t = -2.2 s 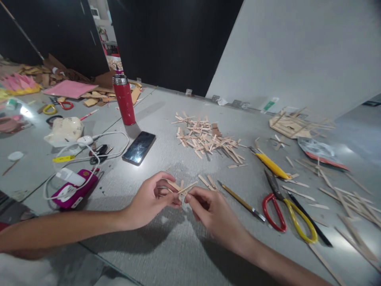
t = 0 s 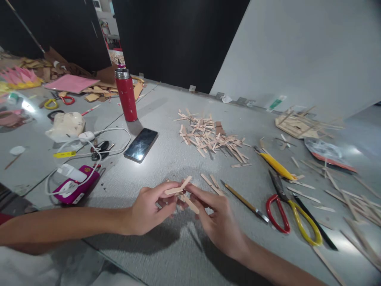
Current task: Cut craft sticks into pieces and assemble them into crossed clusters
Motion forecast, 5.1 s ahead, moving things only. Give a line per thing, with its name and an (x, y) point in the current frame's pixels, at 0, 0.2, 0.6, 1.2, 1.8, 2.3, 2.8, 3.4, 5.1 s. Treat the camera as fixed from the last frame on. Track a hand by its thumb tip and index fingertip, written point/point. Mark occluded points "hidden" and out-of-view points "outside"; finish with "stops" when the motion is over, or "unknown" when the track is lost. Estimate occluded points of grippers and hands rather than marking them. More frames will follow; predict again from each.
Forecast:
crossed craft stick cluster: (182, 193) (182, 193) (184, 193) (184, 192) (186, 193) (185, 195) (186, 198) stops
left hand: (174, 202)/(183, 188) (173, 200)/(181, 188) (174, 198)/(184, 189) (178, 198)/(186, 187) (180, 195)/(188, 193) (182, 202)/(187, 196) (179, 206)/(186, 203) (176, 209)/(188, 206) (176, 208)/(193, 199)
right hand: (190, 197)/(178, 185) (190, 197)/(176, 186) (199, 188)/(187, 182) (190, 194)/(185, 194) (195, 191)/(189, 195) (193, 194)/(186, 199) (193, 199)/(187, 202) (193, 201)/(186, 205) (193, 195)/(188, 202)

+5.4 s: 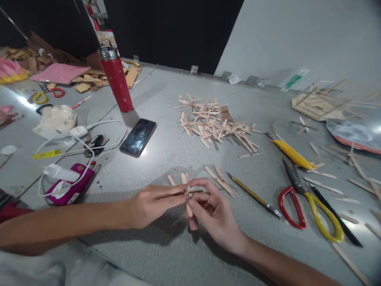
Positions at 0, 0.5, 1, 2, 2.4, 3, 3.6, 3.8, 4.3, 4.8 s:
crossed craft stick cluster: (188, 194) (186, 190) (186, 190) (186, 184) (184, 187) (186, 186) (185, 186) (185, 187) stops
left hand: (176, 203)/(191, 198) (181, 192)/(182, 194) (180, 190)/(184, 196) (181, 186)/(181, 195) (186, 191)/(183, 195) (181, 193)/(177, 200) (180, 190)/(181, 198) (178, 192)/(179, 197) (178, 192)/(177, 198) (180, 196)/(178, 203)
right hand: (187, 197)/(187, 188) (185, 194)/(185, 187) (186, 192)/(186, 184) (191, 186)/(188, 186) (188, 191)/(187, 185) (190, 188)/(190, 183) (189, 188)/(189, 186) (188, 188)/(189, 186) (186, 192)/(184, 188) (187, 196)/(185, 192)

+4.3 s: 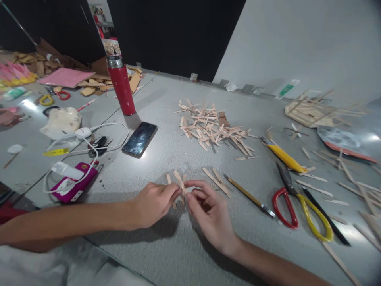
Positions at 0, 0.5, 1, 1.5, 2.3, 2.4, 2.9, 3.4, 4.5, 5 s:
crossed craft stick cluster: (182, 188) (182, 188) (184, 188) (184, 188) (182, 190) (183, 189) (184, 188) (184, 191) (181, 175) (179, 170)
left hand: (177, 191)/(176, 197) (179, 195)/(177, 202) (176, 198)/(178, 204) (177, 198)/(179, 203) (178, 198)/(182, 201) (178, 197)/(182, 199) (179, 192)/(183, 194) (178, 188)/(181, 193) (176, 175)/(177, 182) (179, 172)/(176, 181)
right hand: (185, 191)/(183, 187) (186, 195)/(184, 191) (188, 195)/(184, 187) (188, 195)/(184, 188) (187, 199)/(182, 191) (187, 197)/(184, 190) (188, 195)/(189, 183) (196, 190)/(190, 190) (196, 180)/(194, 173) (193, 181)/(191, 176)

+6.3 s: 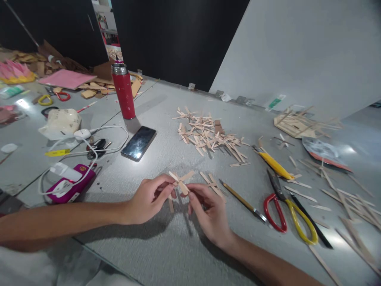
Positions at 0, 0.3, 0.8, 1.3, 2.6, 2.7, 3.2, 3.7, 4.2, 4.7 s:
crossed craft stick cluster: (180, 183) (182, 187) (182, 187) (182, 186) (180, 181) (180, 181) (179, 181) (182, 181) (183, 191) (182, 186)
left hand: (174, 185)/(178, 190) (175, 188)/(179, 192) (174, 187)/(180, 190) (175, 186)/(178, 192) (180, 188)/(178, 177) (180, 187)/(178, 178) (180, 187)/(178, 180) (180, 189)/(179, 182) (179, 192)/(182, 186) (179, 194)/(181, 180)
right hand: (188, 192)/(182, 190) (186, 193)/(181, 190) (184, 195)/(182, 185) (182, 196)/(188, 178) (188, 183)/(182, 183) (188, 183)/(182, 183) (188, 183)/(181, 184) (188, 184)/(182, 181) (185, 193)/(184, 191) (189, 191)/(187, 192)

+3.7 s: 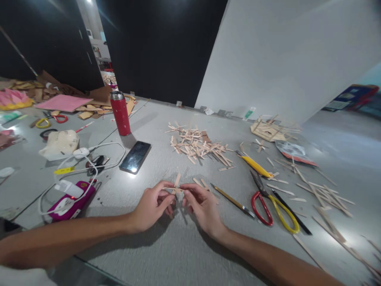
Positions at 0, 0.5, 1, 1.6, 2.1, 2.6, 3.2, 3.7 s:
crossed craft stick cluster: (177, 187) (178, 195) (177, 191) (180, 192) (177, 187) (176, 192) (175, 188) (175, 188)
left hand: (176, 196)/(175, 190) (176, 199)/(178, 193) (176, 201)/(177, 188) (175, 201)/(178, 197) (168, 191)/(173, 179) (170, 195)/(175, 180) (165, 192)/(167, 183) (162, 190)/(167, 185)
right hand: (183, 190)/(178, 189) (182, 199)/(180, 197) (185, 196)/(182, 197) (183, 201)/(182, 202) (188, 197)/(183, 183) (183, 197)/(181, 185) (185, 197)/(185, 183) (184, 200)/(174, 188)

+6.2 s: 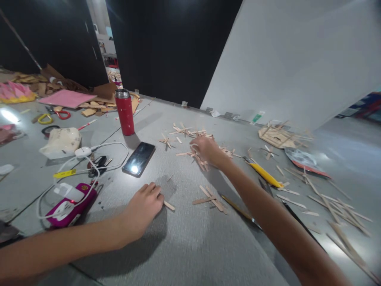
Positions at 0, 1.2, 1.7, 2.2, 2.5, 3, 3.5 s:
flat wooden craft stick: (168, 206) (178, 209) (179, 204) (177, 193) (177, 192) (172, 198) (164, 190)
flat wooden craft stick: hidden hidden hidden hidden hidden (221, 174) (181, 189)
left hand: (150, 206)/(157, 204) (164, 207)/(170, 208) (168, 206)/(173, 209) (165, 192)/(167, 194) (163, 191)/(166, 194) (162, 191)/(168, 190) (175, 202)/(172, 213)

